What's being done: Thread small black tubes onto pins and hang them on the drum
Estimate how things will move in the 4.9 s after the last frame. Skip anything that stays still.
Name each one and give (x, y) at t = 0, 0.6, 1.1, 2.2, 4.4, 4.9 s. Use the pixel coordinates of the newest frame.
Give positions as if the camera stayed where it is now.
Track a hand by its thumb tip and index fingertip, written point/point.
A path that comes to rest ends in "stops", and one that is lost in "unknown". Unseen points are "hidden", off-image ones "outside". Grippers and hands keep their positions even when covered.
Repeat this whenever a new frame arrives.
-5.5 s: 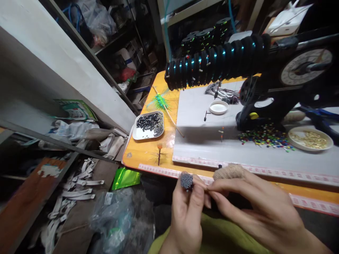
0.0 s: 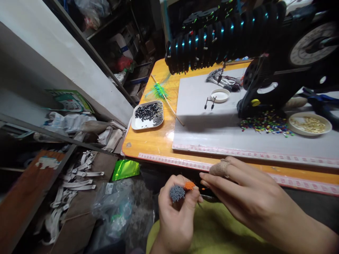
bundle of grey-tipped pins: (177, 193) (177, 184) (164, 180) (172, 160) (118, 112) (126, 107)
bundle of orange-tipped pins: (190, 186) (188, 180) (170, 175) (145, 138) stops
left hand: (195, 184)/(192, 196) (195, 181)/(192, 190) (179, 173)/(181, 186) (181, 159)/(191, 169) (130, 116)/(134, 117) (152, 117)/(154, 118)
right hand: (211, 179)/(203, 182) (211, 185)/(199, 184) (206, 179)/(203, 185) (203, 161)/(197, 165) (212, 173)/(206, 177) unknown

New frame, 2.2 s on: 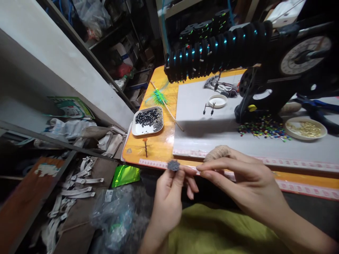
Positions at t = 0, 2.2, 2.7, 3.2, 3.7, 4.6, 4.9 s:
bundle of grey-tipped pins: (173, 166) (119, 119) (126, 114) (134, 109) (171, 168) (174, 177) (176, 186)
left hand: (182, 165)/(192, 175) (131, 122)/(135, 124) (153, 123)/(154, 124) (146, 122)/(147, 119) (204, 174)/(198, 177) (213, 183)/(203, 186) (207, 185)/(206, 181)
right hand: (204, 168)/(198, 172) (214, 179)/(208, 184) unknown

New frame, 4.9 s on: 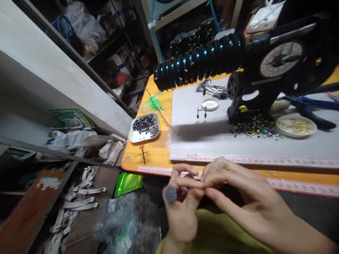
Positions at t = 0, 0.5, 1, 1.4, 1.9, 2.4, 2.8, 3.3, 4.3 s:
bundle of grey-tipped pins: (171, 193) (177, 200) (154, 219) (185, 179) (193, 184) (189, 215) (193, 220) (194, 229) (165, 195)
left hand: (200, 191)/(200, 186) (202, 192)/(206, 207) (174, 204)/(176, 202) (190, 182)/(204, 186) (198, 188)/(198, 185) (190, 205)/(193, 202) (191, 214)/(192, 205) (194, 217)/(190, 208) (170, 190)/(177, 195)
right hand: (209, 186)/(208, 194) (215, 144)/(207, 148) (210, 219)/(195, 215) (208, 177)/(202, 183) (204, 180)/(200, 189) (210, 193)/(197, 193) (213, 196)/(202, 199) (216, 201)/(205, 205) (213, 190)/(202, 194)

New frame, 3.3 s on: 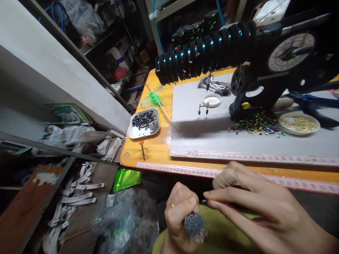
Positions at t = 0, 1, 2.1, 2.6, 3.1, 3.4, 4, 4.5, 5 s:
bundle of grey-tipped pins: (194, 224) (166, 191) (160, 182) (169, 193) (176, 179) (181, 181) (182, 182) (184, 182) (184, 184)
left hand: (194, 213)/(190, 204) (171, 187)/(178, 191) (175, 177)/(174, 176) (180, 185)/(182, 190) (189, 179)/(189, 183) (197, 182)/(194, 185) (198, 183)/(195, 186) (198, 184)/(198, 188) (199, 186)/(197, 189)
right hand: (218, 197)/(206, 201) (214, 186)/(204, 190) (211, 183)/(209, 186) (217, 182)/(211, 186) (218, 184)/(210, 185) (224, 186)/(212, 186) (227, 190)/(214, 191) (217, 197)/(201, 193) (214, 196)/(200, 193)

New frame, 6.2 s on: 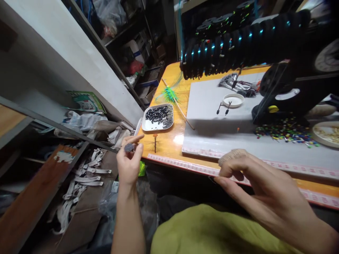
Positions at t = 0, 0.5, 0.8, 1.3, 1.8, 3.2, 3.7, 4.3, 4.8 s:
bundle of grey-tipped pins: (129, 147) (150, 148) (179, 178) (185, 186) (186, 186) (190, 189) (158, 156) (186, 172) (207, 181)
bundle of orange-tipped pins: (155, 140) (159, 140) (197, 165) (198, 173) (201, 177) (199, 179) (166, 146) stops
left hand: (144, 141)/(143, 138) (164, 142)/(162, 145) (199, 168)/(195, 171) (203, 174)/(200, 179) (210, 178)/(202, 185) (206, 182)/(212, 191) (166, 151)/(165, 147) (191, 169)/(198, 164) (217, 180)/(218, 201)
right hand: (221, 175)/(225, 183) (218, 172)/(211, 174) (213, 167)/(206, 168) (220, 175)/(214, 181) (223, 182)/(217, 183) (225, 187)/(215, 184) (234, 177)/(230, 180) (226, 171)/(218, 175) (223, 174)/(217, 178)

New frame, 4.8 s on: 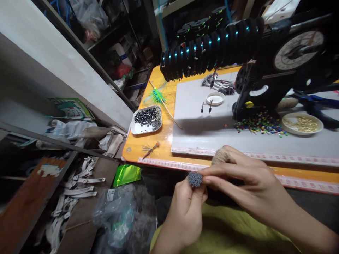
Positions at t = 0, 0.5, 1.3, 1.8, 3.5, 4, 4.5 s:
bundle of grey-tipped pins: (195, 179) (184, 177) (189, 201) (195, 200) hidden hidden hidden
left hand: (203, 177)/(206, 197) (196, 176)/(196, 185) (194, 199)/(195, 196) (200, 197)/(202, 200) outside/(202, 251) unknown
right hand: (207, 171)/(201, 176) (210, 176)/(205, 182) (213, 185)/(208, 188) (215, 195)/(204, 184) (211, 232)/(189, 223) (207, 210)/(193, 205) (238, 192)/(238, 209)

